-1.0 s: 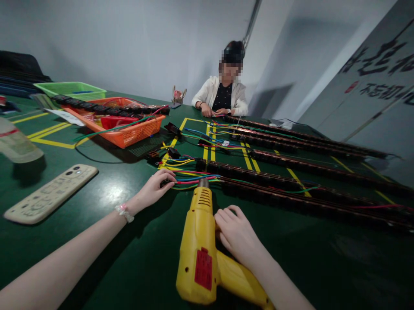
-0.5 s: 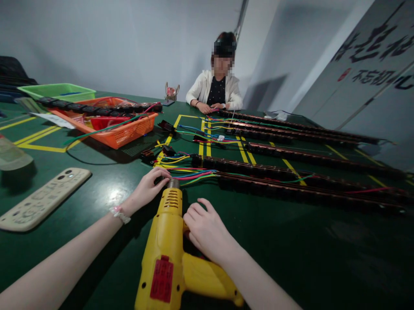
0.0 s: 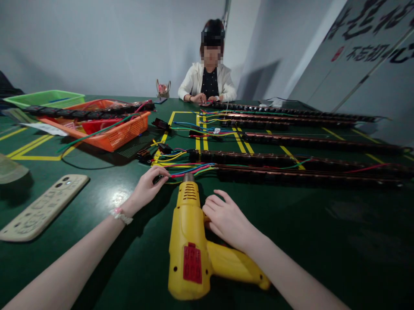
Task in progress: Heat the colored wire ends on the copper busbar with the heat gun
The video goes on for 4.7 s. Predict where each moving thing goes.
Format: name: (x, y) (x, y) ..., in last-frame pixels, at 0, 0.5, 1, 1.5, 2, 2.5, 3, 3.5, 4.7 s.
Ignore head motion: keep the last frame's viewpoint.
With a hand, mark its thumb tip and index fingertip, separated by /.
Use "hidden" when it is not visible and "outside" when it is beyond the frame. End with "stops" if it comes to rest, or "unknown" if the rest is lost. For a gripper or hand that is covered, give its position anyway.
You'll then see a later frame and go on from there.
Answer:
yellow heat gun: (190, 239) (215, 223) (195, 231) (162, 234) (192, 223) (209, 216) (177, 227) (161, 234) (197, 221)
left hand: (168, 177)/(169, 177) (166, 177)/(169, 176) (160, 171)/(159, 172) (161, 171)/(165, 167) stops
right hand: (207, 219)/(206, 215) (231, 210)/(229, 207) (212, 213)/(210, 210) (182, 215)/(182, 209) (208, 208)/(208, 204) (224, 202)/(224, 200) (194, 210)/(197, 208) (184, 212)/(184, 209) (212, 206)/(213, 204)

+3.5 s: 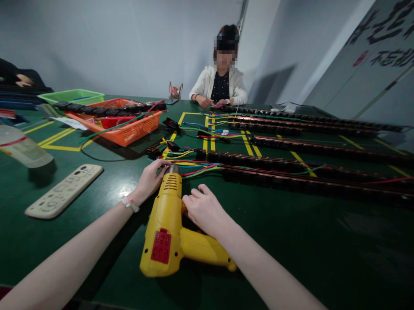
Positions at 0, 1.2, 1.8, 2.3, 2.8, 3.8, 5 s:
yellow heat gun: (165, 226) (199, 217) (163, 223) (184, 220) (208, 215) (164, 227) (206, 214)
left hand: (167, 167)/(170, 165) (168, 167)/(171, 165) (168, 167)/(171, 165) (169, 167)/(171, 165) (169, 167)/(171, 165) (168, 167)/(172, 165) (171, 170)/(166, 173)
right hand: (188, 208)/(188, 205) (216, 204)/(217, 203) (183, 208)/(185, 205) (201, 208)/(202, 205) (225, 202)/(224, 201) (184, 214)/(188, 207) (222, 205)/(224, 202)

